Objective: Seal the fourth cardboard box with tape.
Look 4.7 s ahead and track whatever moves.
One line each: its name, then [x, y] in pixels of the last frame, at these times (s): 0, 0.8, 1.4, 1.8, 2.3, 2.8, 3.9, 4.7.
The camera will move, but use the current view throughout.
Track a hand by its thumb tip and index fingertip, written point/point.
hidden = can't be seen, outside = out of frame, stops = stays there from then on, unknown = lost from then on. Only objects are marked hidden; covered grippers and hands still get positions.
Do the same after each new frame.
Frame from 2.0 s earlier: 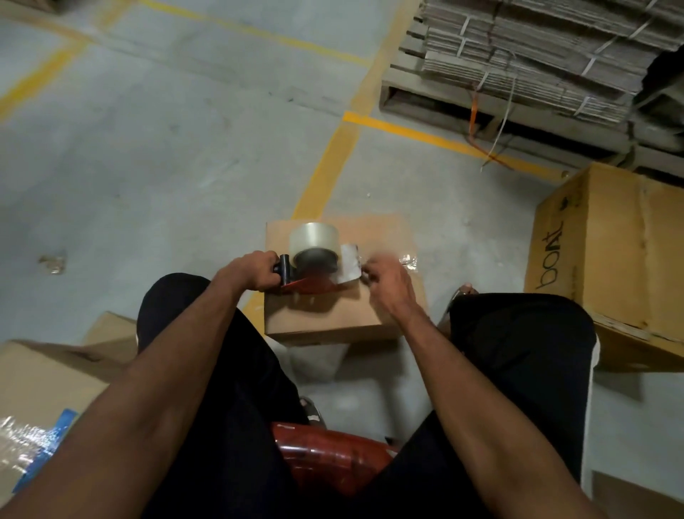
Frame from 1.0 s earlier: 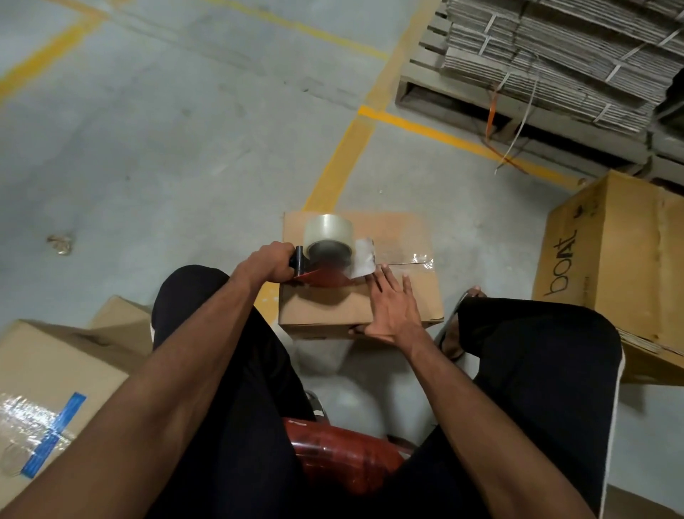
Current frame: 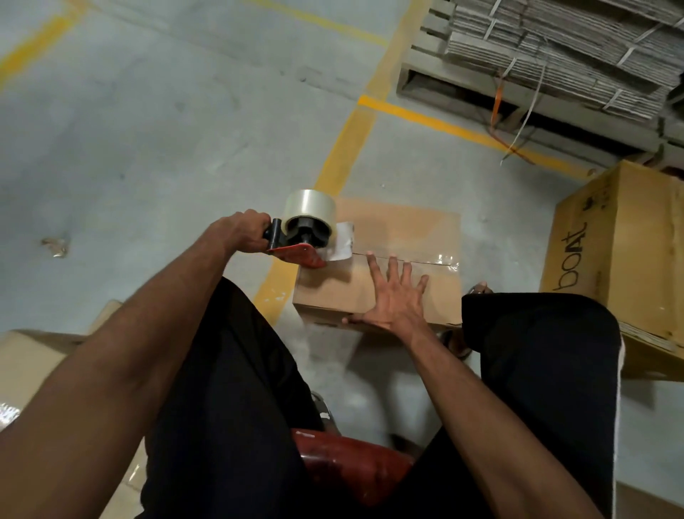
small plain cardboard box: [377, 263] [378, 262] [410, 229] [408, 229] [404, 224] [404, 224] [406, 216] [417, 268]
red tape dispenser with clear tape roll: [306, 231] [304, 230] [367, 270] [342, 293] [336, 291] [344, 301] [297, 288] [297, 288]
left hand: [268, 243]/[260, 234] [272, 254]/[263, 241] [355, 311]/[356, 312] [320, 327]/[333, 331] [338, 326]/[343, 326] [335, 336]/[324, 334] [347, 281]/[356, 277] [354, 265]/[341, 262]
right hand: [342, 319]/[374, 253] [288, 293]/[334, 259] [393, 295]/[393, 260] [392, 297]/[383, 242] [306, 302]/[362, 261] [324, 306]/[362, 278] [368, 277]/[379, 259] [345, 315]/[349, 302]

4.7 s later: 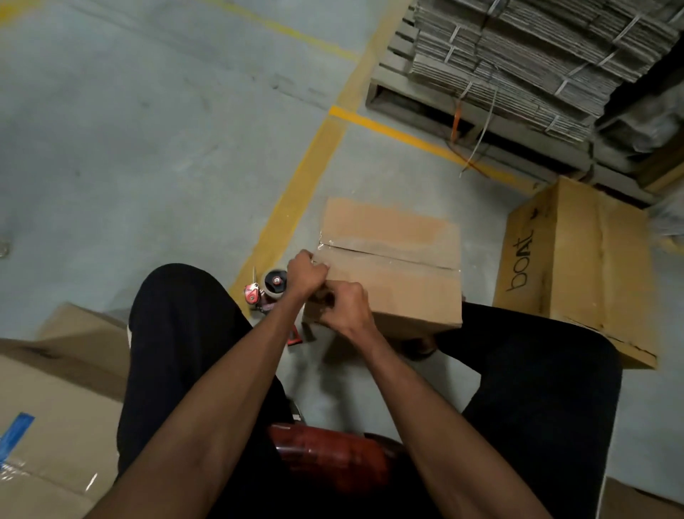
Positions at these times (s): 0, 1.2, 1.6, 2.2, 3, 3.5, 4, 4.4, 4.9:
small plain cardboard box: [387, 265] [386, 266] [386, 267] [381, 266] [386, 266] [384, 278] [370, 319] [377, 318] [375, 325]
left hand: [327, 264]/[314, 261] [343, 244]/[343, 243] [368, 258]/[374, 259] [406, 270]/[414, 267] [319, 265]/[293, 268] [319, 259]/[307, 276] [327, 261]/[313, 240] [294, 276]/[296, 282] [294, 313]/[291, 320]
right hand: [318, 311]/[322, 299] [398, 260]/[392, 257] [449, 262]/[434, 269] [450, 282]/[463, 274] [358, 260]/[352, 224] [352, 265]/[349, 209] [371, 282]/[406, 252] [307, 282]/[320, 242] [308, 280]/[322, 242]

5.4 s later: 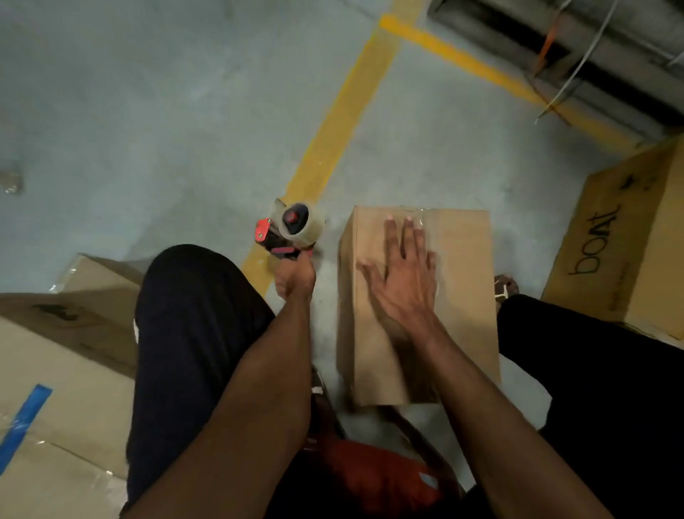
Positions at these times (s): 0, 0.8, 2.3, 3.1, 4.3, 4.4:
red tape dispenser with clear tape roll: [289, 230] [441, 275] [447, 295] [410, 205] stops
left hand: [303, 250]/[301, 258] [425, 355]/[417, 338] [413, 357]/[410, 339] [380, 235]/[356, 229] [372, 226]/[360, 212] [367, 224]/[358, 208]
right hand: [365, 257]/[396, 221] [483, 296]/[460, 305] [455, 311]/[451, 303] [526, 219]/[529, 224] [487, 228]/[499, 229] [501, 213]/[496, 218]

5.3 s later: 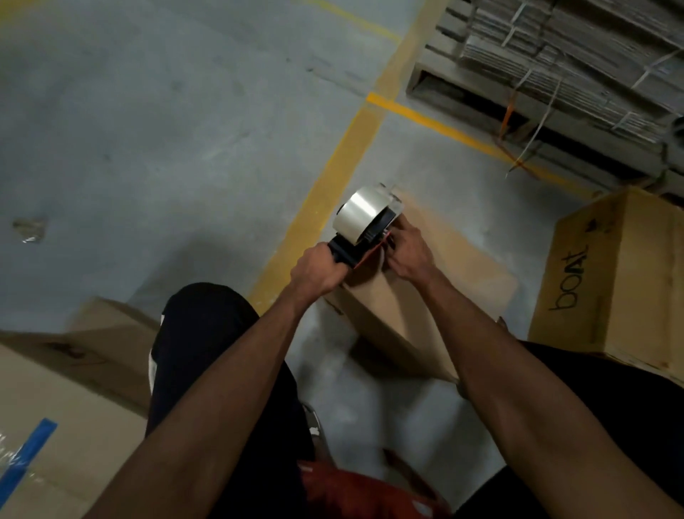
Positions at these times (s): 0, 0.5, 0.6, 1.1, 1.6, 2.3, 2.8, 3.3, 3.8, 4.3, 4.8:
small plain cardboard box: [422, 287] [423, 282] [424, 283] [432, 270] [436, 270] [432, 263] [432, 263] [425, 262] [427, 254] [426, 253] [442, 262]
red tape dispenser with clear tape roll: [364, 224] [330, 254] [330, 255] [338, 268] [327, 290] [325, 280] [328, 285] [296, 282] [297, 275] [299, 268] [300, 268]
left hand: [343, 267]/[335, 263] [314, 301]/[308, 300] [315, 300]/[310, 299] [331, 314]/[325, 310] [319, 330]/[312, 326] [334, 312]/[323, 311] [329, 319]/[316, 321] [294, 320]/[281, 315] [300, 299]/[293, 305] [315, 297]/[311, 292] [359, 264]/[361, 272]
right hand: [384, 242]/[378, 235] [335, 296]/[352, 242] [329, 308]/[354, 246] [357, 289]/[364, 253] [366, 297]/[363, 236] [293, 301]/[340, 253] [308, 299]/[345, 270] [342, 269]/[349, 262] [345, 259]/[354, 256] [341, 279]/[352, 270] [380, 259]/[373, 256]

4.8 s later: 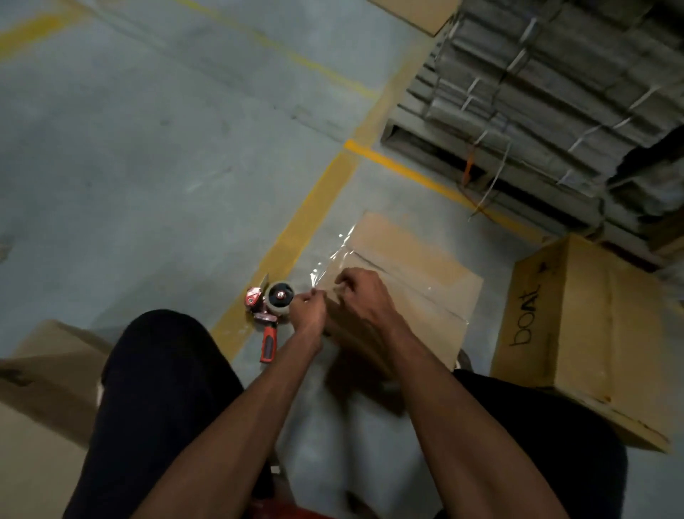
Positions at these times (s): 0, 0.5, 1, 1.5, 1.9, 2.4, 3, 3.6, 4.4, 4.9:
small plain cardboard box: [401, 294] [392, 295] [364, 335] [367, 371] [365, 372] [367, 373] [367, 373] [367, 372] [369, 376] [364, 383]
left hand: [325, 293]/[328, 302] [311, 288]/[314, 295] [301, 273]/[301, 268] [338, 297]/[346, 277] [363, 270]/[349, 281] [352, 264]/[348, 282] [373, 276]/[355, 284] [365, 274]/[361, 281] [341, 349]/[331, 315] [326, 394]/[313, 341]
right hand: [344, 289]/[338, 287] [369, 248]/[365, 227] [376, 285]/[382, 260] [382, 312]/[383, 281] [371, 276]/[371, 289] [427, 289]/[414, 301] [380, 284]/[383, 294] [412, 288]/[412, 289] [401, 373]/[435, 356] [391, 417]/[420, 387]

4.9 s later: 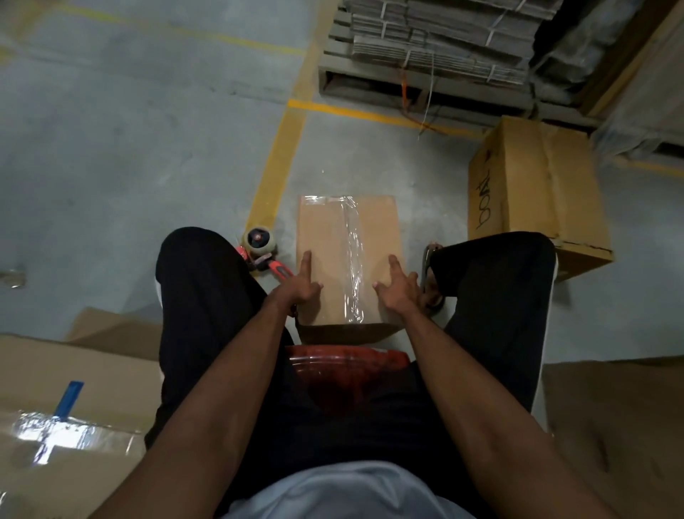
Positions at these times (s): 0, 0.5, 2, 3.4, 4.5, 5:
small plain cardboard box: [348, 265] [357, 237] [357, 230] [355, 283] [359, 277] [359, 277]
left hand: [322, 283]/[302, 251] [314, 273]/[301, 242] [316, 252]/[300, 254] [321, 251]/[303, 235] [297, 230]/[281, 218] [279, 280]/[263, 282]
right hand: [376, 281]/[393, 256] [376, 289]/[390, 256] [326, 245]/[306, 192] [354, 251]/[382, 226] [315, 213]/[324, 208] [315, 211]/[324, 210]

